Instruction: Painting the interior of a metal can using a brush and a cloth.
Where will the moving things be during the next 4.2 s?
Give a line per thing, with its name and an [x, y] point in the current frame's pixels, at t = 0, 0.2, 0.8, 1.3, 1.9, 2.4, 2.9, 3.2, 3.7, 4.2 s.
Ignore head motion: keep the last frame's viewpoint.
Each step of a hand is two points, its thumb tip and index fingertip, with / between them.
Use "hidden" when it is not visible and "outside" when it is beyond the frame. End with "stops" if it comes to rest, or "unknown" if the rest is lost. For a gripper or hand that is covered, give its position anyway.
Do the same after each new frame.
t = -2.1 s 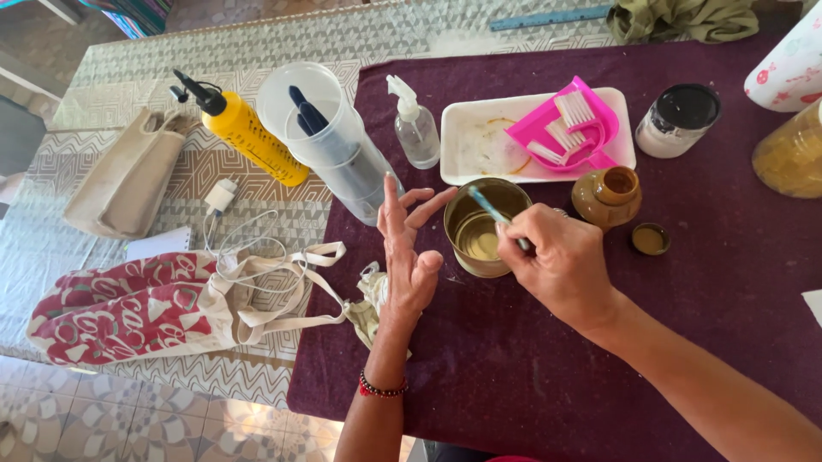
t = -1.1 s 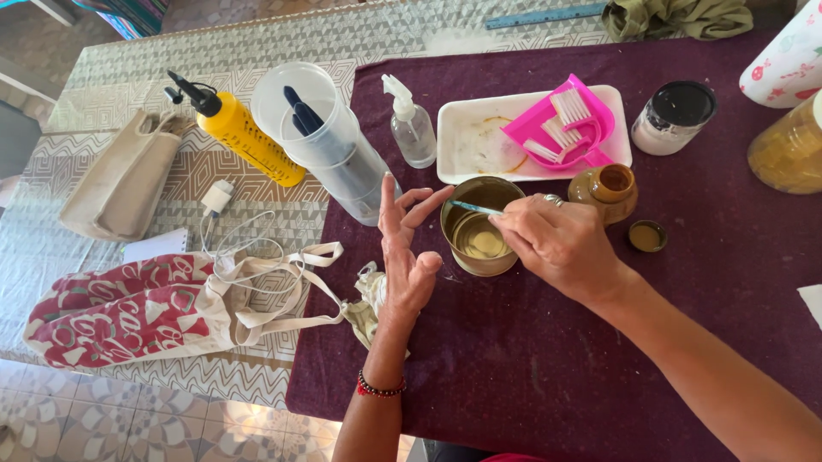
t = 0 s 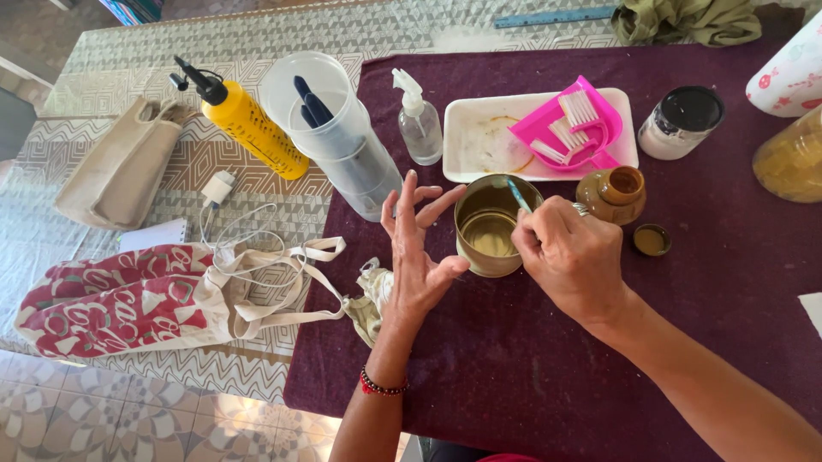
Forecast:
teal toothbrush: [521, 200] [530, 215] [519, 219] [496, 203] hidden hidden hidden hidden hidden hidden
left hand: [471, 279]/[409, 171] [474, 282]/[409, 171] [452, 268]/[413, 178] [445, 266]/[420, 176] [441, 257]/[413, 176] [446, 261]/[402, 177] [448, 260]/[407, 177] [446, 258]/[406, 176] stops
right hand: [529, 207]/[535, 232] [523, 215]/[524, 226] [518, 234]/[531, 224] [491, 231]/[488, 243] [460, 197]/[484, 194] [461, 218]/[471, 213] [456, 217]/[479, 215] [458, 222]/[475, 216] [463, 212]/[481, 212] [459, 204]/[470, 214]

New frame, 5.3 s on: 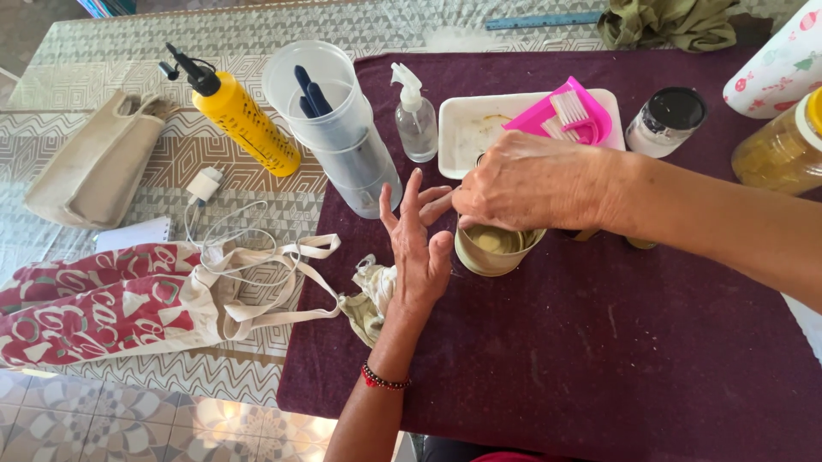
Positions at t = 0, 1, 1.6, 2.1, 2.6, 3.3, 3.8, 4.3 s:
teal toothbrush: hidden hidden hidden [518, 173] [523, 202] [503, 207] [496, 209] [488, 221]
left hand: [450, 240]/[419, 172] [450, 239]/[424, 171] [449, 237]/[426, 171] [447, 236]/[428, 172] [443, 235]/[426, 172] [447, 234]/[435, 175] stops
right hand: [474, 213]/[492, 208] [464, 187]/[490, 172] [513, 157]/[530, 161] [519, 166]/[534, 165] [528, 190]/[534, 186] [515, 207]/[500, 197] [514, 211]/[503, 208] [502, 221]/[491, 226]

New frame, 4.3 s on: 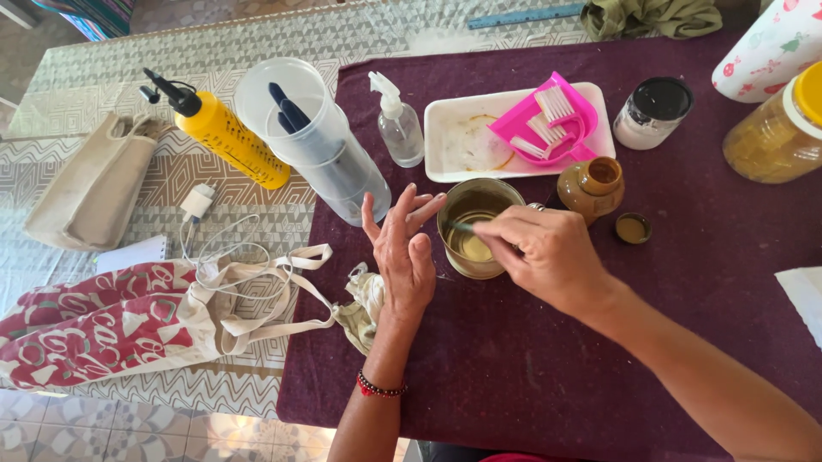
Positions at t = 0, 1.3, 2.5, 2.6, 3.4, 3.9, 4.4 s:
teal toothbrush: [467, 228] [464, 226] [494, 195] [472, 208] [495, 194] hidden hidden
right hand: [481, 227]/[471, 233] [483, 227]/[471, 233] [513, 209]/[495, 201] [493, 216]/[475, 211] [520, 206]/[501, 184] [485, 242]/[469, 235] [456, 228]/[477, 230]

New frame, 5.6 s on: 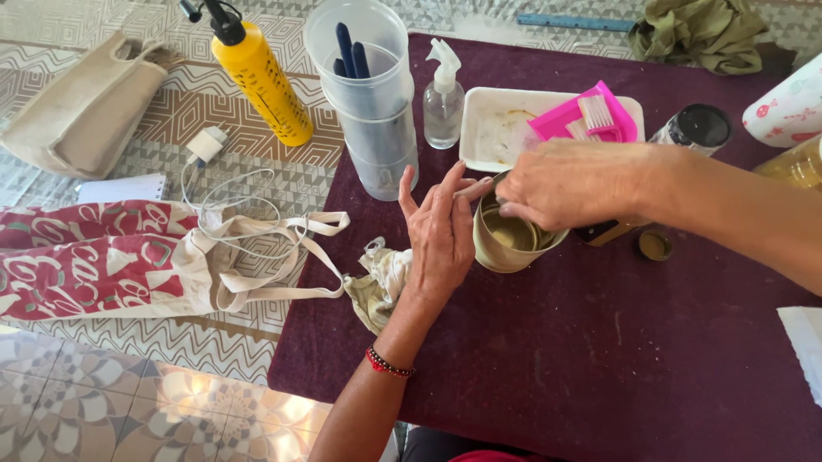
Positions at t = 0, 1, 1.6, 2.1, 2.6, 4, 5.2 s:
teal toothbrush: hidden hidden hidden [537, 211] [555, 207] [533, 204] [528, 229]
right hand: [498, 217]/[535, 217] [526, 215]/[528, 221] [530, 207]/[526, 211] [538, 223]/[564, 223] [576, 223]/[567, 208] [553, 200]/[540, 200] [546, 215]/[533, 217]

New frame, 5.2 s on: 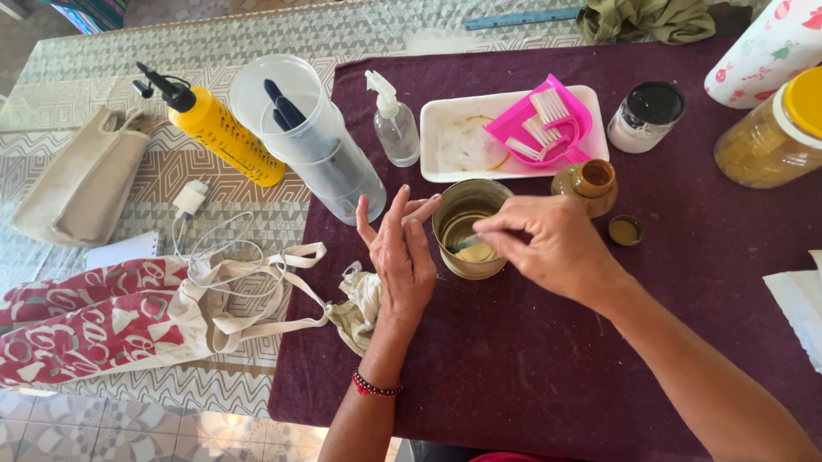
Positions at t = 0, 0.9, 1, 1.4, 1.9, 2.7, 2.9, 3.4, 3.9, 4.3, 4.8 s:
teal toothbrush: [467, 241] [463, 234] [462, 234] [460, 231] [462, 236] [483, 215] [505, 203] [497, 206] [494, 208] [477, 217] [489, 207]
right hand: [483, 226]/[470, 229] [492, 199]/[481, 197] [493, 201]/[483, 202] [467, 210]/[464, 217] [470, 223]/[468, 226] [500, 211]/[514, 224] [515, 202]/[527, 214] [510, 204]/[523, 226] [506, 211]/[516, 230] [489, 223]/[503, 243] [497, 206]/[510, 223]

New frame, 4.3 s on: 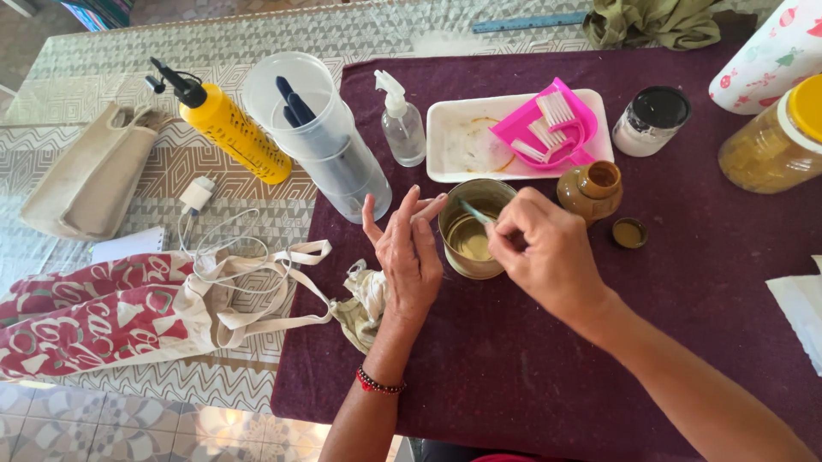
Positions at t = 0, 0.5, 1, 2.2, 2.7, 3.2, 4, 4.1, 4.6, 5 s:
teal toothbrush: [483, 217] [494, 207] [490, 203] [490, 201] [495, 233] [504, 193] [578, 174] [575, 174] [584, 172] [588, 202]
left hand: [421, 219]/[419, 186] [423, 220]/[421, 187] [423, 220]/[421, 187] [423, 220]/[421, 187] [421, 219]/[420, 187] [430, 212]/[418, 181] [453, 193]/[455, 151] [455, 189]/[449, 176] [443, 170]/[447, 171] [521, 184]/[510, 186]
right hand: [495, 222]/[508, 243] [502, 207]/[516, 223] [499, 201]/[512, 218] [500, 188]/[514, 196] [509, 216]/[510, 218] [521, 184]/[525, 180] [600, 162]/[609, 158] [599, 161]/[608, 160] [601, 160]/[611, 158] [605, 190]/[612, 187]

